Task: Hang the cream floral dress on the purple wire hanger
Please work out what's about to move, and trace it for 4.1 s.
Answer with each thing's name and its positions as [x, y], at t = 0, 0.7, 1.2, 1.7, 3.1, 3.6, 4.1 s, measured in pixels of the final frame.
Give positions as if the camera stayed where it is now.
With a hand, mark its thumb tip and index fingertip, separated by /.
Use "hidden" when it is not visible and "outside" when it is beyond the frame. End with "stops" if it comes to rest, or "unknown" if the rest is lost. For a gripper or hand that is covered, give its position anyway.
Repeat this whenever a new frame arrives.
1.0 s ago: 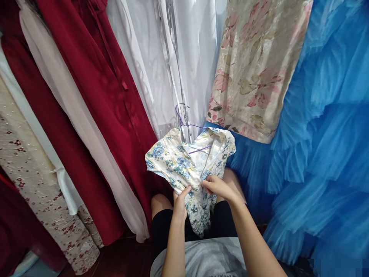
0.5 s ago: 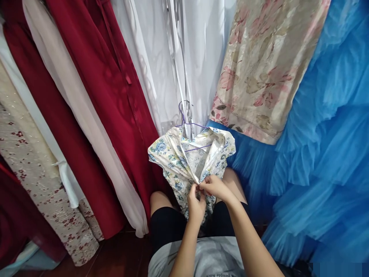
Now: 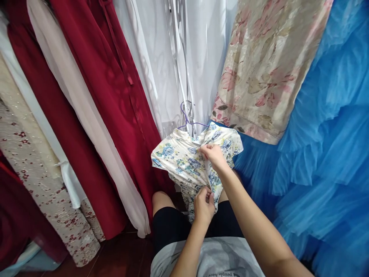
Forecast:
cream floral dress: [196, 168] [195, 174] [194, 166] [209, 169] [197, 188] [186, 179] [184, 176]
left hand: [211, 195]/[213, 196] [193, 132]/[195, 133] [147, 148]/[148, 148] [177, 171]/[178, 172] [168, 178]/[166, 174] unknown
right hand: [199, 150]/[205, 156] [196, 137]/[198, 140] [194, 156]/[198, 159] [226, 164]/[230, 171] [215, 156]/[205, 151] [207, 150]/[204, 152] [203, 155]/[203, 157]

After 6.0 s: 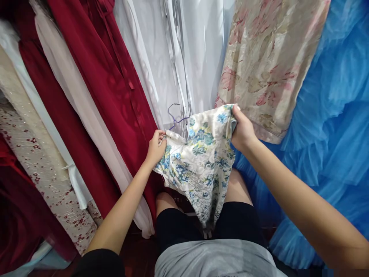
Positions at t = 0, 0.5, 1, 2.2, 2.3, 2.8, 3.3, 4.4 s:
cream floral dress: [201, 163] [163, 211] [200, 168] [198, 170] [198, 170] [200, 169] [199, 165] [201, 169]
purple wire hanger: [178, 123] [160, 158] [208, 130] [195, 129] stops
left hand: [165, 140]/[166, 135] [175, 144]/[178, 149] [170, 150]/[184, 147] [191, 183]/[187, 178] [192, 183]/[187, 178] [197, 189]/[192, 183] [214, 196]/[217, 198] [164, 128]/[167, 130]
right hand: [234, 104]/[218, 109] [204, 177]/[195, 147] [228, 148]/[229, 130] [199, 183]/[201, 190] [199, 184]/[202, 191] [206, 188]/[210, 194] [209, 166]/[211, 173] [203, 150]/[207, 155]

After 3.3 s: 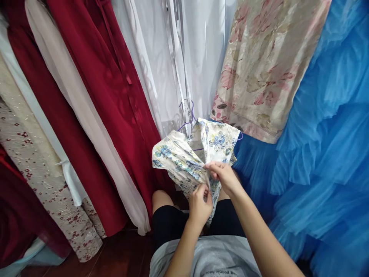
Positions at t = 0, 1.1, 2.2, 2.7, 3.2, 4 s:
cream floral dress: [196, 163] [198, 167] [208, 203] [213, 199] [187, 174] [187, 177]
left hand: [210, 194]/[213, 195] [162, 126]/[164, 127] [201, 172]/[204, 166] [191, 192]/[181, 198] [158, 146]/[163, 143] [165, 133]/[170, 131]
right hand: [206, 164]/[208, 171] [200, 149]/[204, 154] [206, 174]/[192, 182] [228, 188]/[227, 184] [209, 145]/[208, 147] [205, 157]/[204, 158]

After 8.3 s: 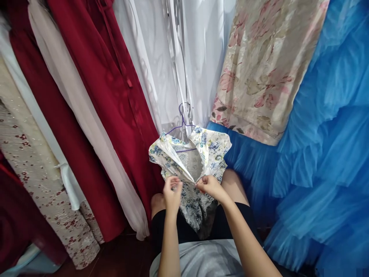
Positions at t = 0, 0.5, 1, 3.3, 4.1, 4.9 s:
cream floral dress: [192, 169] [194, 167] [194, 175] [195, 188] [188, 177] [201, 174]
left hand: [180, 183]/[176, 179] [208, 198]/[210, 198] [186, 148]/[187, 141] [168, 170]/[165, 173] [154, 144]/[156, 146] [166, 137]/[165, 144]
right hand: [196, 186]/[199, 190] [195, 146]/[202, 154] [194, 143]/[196, 147] [212, 156]/[204, 151] [209, 152]/[207, 152] [225, 139]/[226, 130]

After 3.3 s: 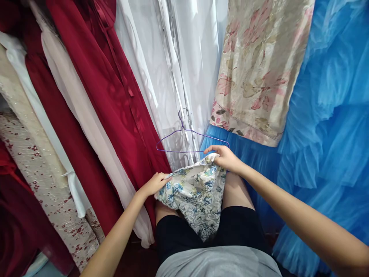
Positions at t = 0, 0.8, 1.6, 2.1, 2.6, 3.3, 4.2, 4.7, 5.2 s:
cream floral dress: [197, 192] [190, 181] [202, 178] [202, 176] [201, 175] [203, 165] [160, 224] [177, 210] [192, 170]
purple wire hanger: [186, 137] [186, 137] [189, 133] [185, 132] [186, 130] [182, 126] [163, 166] [185, 162] [189, 132]
left hand: [170, 175]/[167, 178] [156, 149]/[158, 151] [166, 143]/[167, 149] [164, 142]/[167, 145] [158, 152]/[159, 156] [170, 145]/[170, 142] [168, 142]/[187, 152] [195, 149]/[198, 149] [172, 181]/[176, 178]
right hand: [212, 160]/[205, 155] [210, 155]/[208, 156] [225, 143]/[226, 133] unknown

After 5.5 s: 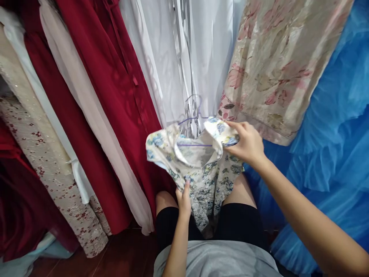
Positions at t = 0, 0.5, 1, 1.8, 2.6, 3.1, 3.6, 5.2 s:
cream floral dress: [197, 169] [194, 169] [204, 167] [205, 163] [208, 165] [204, 170] [212, 169] [196, 174]
purple wire hanger: [195, 127] [197, 129] [203, 129] stops
left hand: [187, 182]/[184, 177] [189, 185]/[184, 180] [193, 195]/[191, 189] [207, 194]/[207, 191] [192, 146]/[187, 134] [185, 126]/[187, 130] [167, 153]/[167, 158] [169, 141]/[171, 138]
right hand: [222, 143]/[226, 124] [222, 146]/[221, 125] [205, 178]/[207, 181] [206, 187]/[203, 194] [201, 136]/[199, 145] [201, 148]/[201, 156] [218, 159]/[218, 165] [226, 152]/[223, 155]

